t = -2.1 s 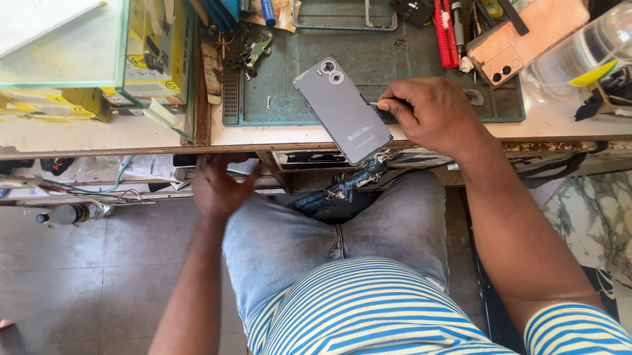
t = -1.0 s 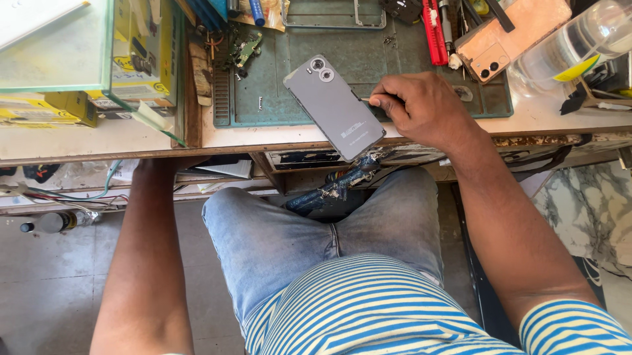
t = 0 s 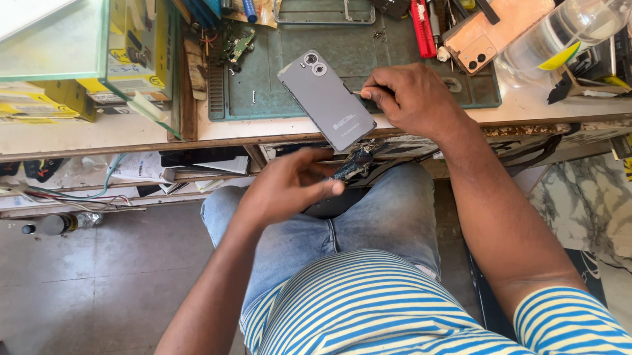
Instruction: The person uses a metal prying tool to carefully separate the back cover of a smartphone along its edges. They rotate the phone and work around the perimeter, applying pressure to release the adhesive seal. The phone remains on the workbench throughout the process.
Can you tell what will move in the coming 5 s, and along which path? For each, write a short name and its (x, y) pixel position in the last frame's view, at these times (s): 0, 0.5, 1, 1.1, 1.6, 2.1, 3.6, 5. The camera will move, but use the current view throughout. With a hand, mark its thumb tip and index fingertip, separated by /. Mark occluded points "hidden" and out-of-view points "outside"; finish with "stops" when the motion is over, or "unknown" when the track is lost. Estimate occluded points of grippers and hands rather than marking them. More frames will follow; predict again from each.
grey smartphone with back cover: (327, 101) (330, 97) (329, 81) (328, 79) (321, 54) (314, 48) (311, 59) (311, 62)
thin metal prying tool: (362, 94) (367, 101) (375, 108) (375, 107) (372, 85) (348, 75) stops
left hand: (340, 189)/(327, 156) (328, 104)/(328, 110) (319, 98)/(314, 78) (316, 100)/(311, 78) (311, 78)/(304, 54) (304, 72)/(296, 49) (300, 84)/(292, 60) (301, 86)/(292, 61)
right hand: (362, 93)/(368, 90) (368, 101)/(376, 97) (364, 116)/(370, 103) (364, 114)/(371, 102) (356, 94)/(359, 78) (348, 74)/(347, 70) (347, 83)/(348, 75) (349, 79)/(346, 76)

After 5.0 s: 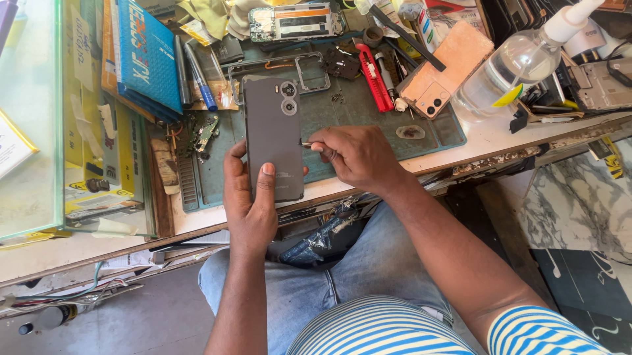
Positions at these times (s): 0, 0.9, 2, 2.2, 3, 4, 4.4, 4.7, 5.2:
grey smartphone with back cover: (274, 139) (274, 141) (272, 141) (272, 140) (272, 140) (272, 132) (296, 140) (322, 171) (289, 164)
thin metal prying tool: (313, 146) (312, 145) (311, 143) (314, 143) (324, 146) (336, 157) (375, 140) (404, 131) (380, 179)
left hand: (267, 164)/(256, 140) (265, 164)/(256, 140) (264, 164)/(257, 141) (264, 163)/(255, 140) (265, 165)/(255, 141) (257, 153)/(246, 129) (276, 158)/(272, 147) (296, 177)/(294, 174) (326, 189)/(322, 174)
right hand: (315, 144)/(311, 142) (312, 148)/(313, 142) (311, 150)/(315, 141) (315, 142)/(313, 139) (308, 149)/(312, 140) (319, 160)/(318, 152) (354, 143)/(355, 129) (367, 136)/(365, 128) (344, 181)/(349, 179)

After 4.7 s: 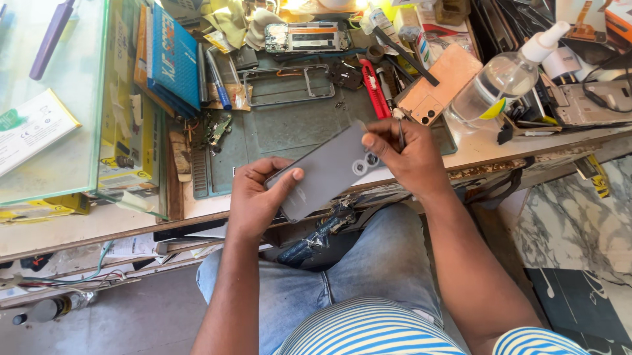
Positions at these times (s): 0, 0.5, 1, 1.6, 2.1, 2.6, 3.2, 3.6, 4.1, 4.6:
grey smartphone with back cover: (324, 170) (294, 162) (274, 144) (281, 143) (285, 144) (286, 144) (285, 144) (288, 144) stops
thin metal prying tool: (401, 136) (377, 179) (347, 171) (334, 175) (334, 177) (333, 177) (330, 177) (334, 178) (331, 178) (338, 180)
left hand: (300, 174)/(298, 172) (327, 185)/(324, 172) (292, 172)/(295, 165) (293, 173)/(295, 162) (294, 171)/(295, 160) stops
right hand: (367, 139)/(366, 133) (344, 180)/(348, 179) (353, 177)/(351, 167) (341, 180)/(331, 168) (348, 179)/(329, 171) (339, 181)/(335, 174) (338, 180)/(332, 174) (346, 181)/(330, 172) (337, 182)/(330, 175) (335, 188)/(331, 175)

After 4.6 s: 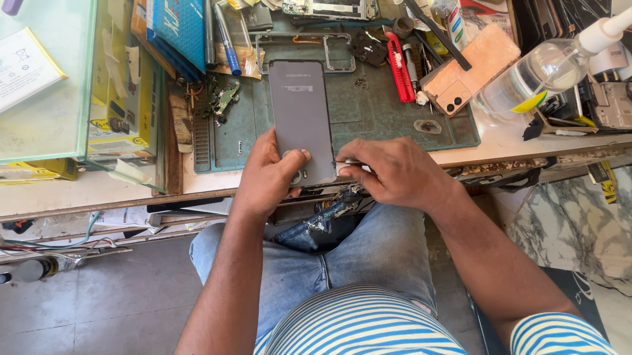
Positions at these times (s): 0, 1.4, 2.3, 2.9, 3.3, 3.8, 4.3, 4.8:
right hand: (346, 172)/(343, 158) (349, 165)/(346, 154) (334, 163)/(356, 159) (340, 163)/(361, 167) (345, 169)/(354, 165) (352, 168)/(349, 160) (369, 162)/(348, 158) (348, 173)/(349, 159)

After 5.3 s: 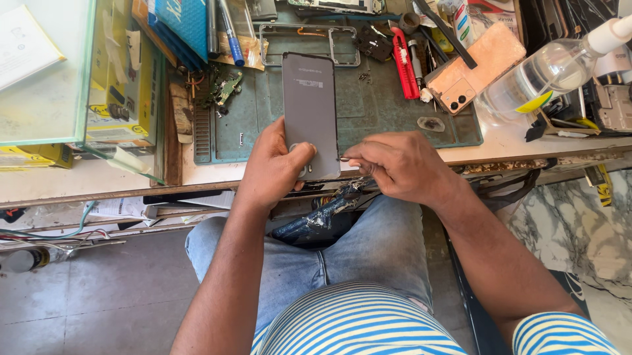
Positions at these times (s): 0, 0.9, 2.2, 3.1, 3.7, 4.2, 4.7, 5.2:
thin metal prying tool: (349, 160) (348, 156) (346, 157) (348, 151) (346, 151) (349, 152) (345, 145) (345, 148)
right hand: (367, 162)/(350, 153) (353, 159)/(352, 152) (351, 157)/(348, 154) (358, 150)/(355, 142) (358, 155)/(352, 144) (354, 157)/(349, 143) (357, 151)/(350, 142) (352, 154)/(352, 144)

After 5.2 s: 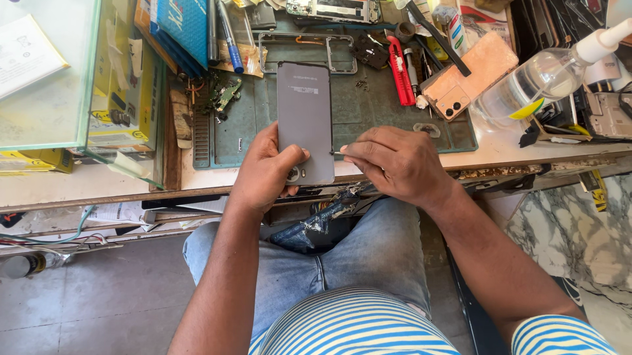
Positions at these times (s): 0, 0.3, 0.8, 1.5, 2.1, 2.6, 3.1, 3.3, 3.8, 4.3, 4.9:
grey smartphone with back cover: (305, 123) (306, 124) (305, 120) (319, 132) stops
thin metal prying tool: (343, 154) (339, 160) (362, 145) (348, 210) (349, 259) (414, 184) (393, 177) (377, 192) (362, 215) (389, 196) (401, 170)
left hand: (303, 151)/(309, 131) (305, 151)/(311, 132) (317, 145)/(310, 122) (346, 221)/(334, 207) (333, 277)/(325, 274) (297, 254)/(298, 247) (318, 220)/(316, 212) (350, 213)/(344, 199) (355, 217)/(347, 211) (315, 207)/(305, 211) (323, 193)/(329, 149)
right hand: (349, 160)/(349, 150) (355, 162)/(345, 154) (359, 150)/(354, 139) (357, 217)/(359, 203) (357, 267)/(358, 253) (418, 192)/(426, 184) (388, 187)/(386, 175) (377, 202)/(374, 188) (362, 225)/(360, 212) (394, 204)/(393, 192) (384, 153)/(387, 131)

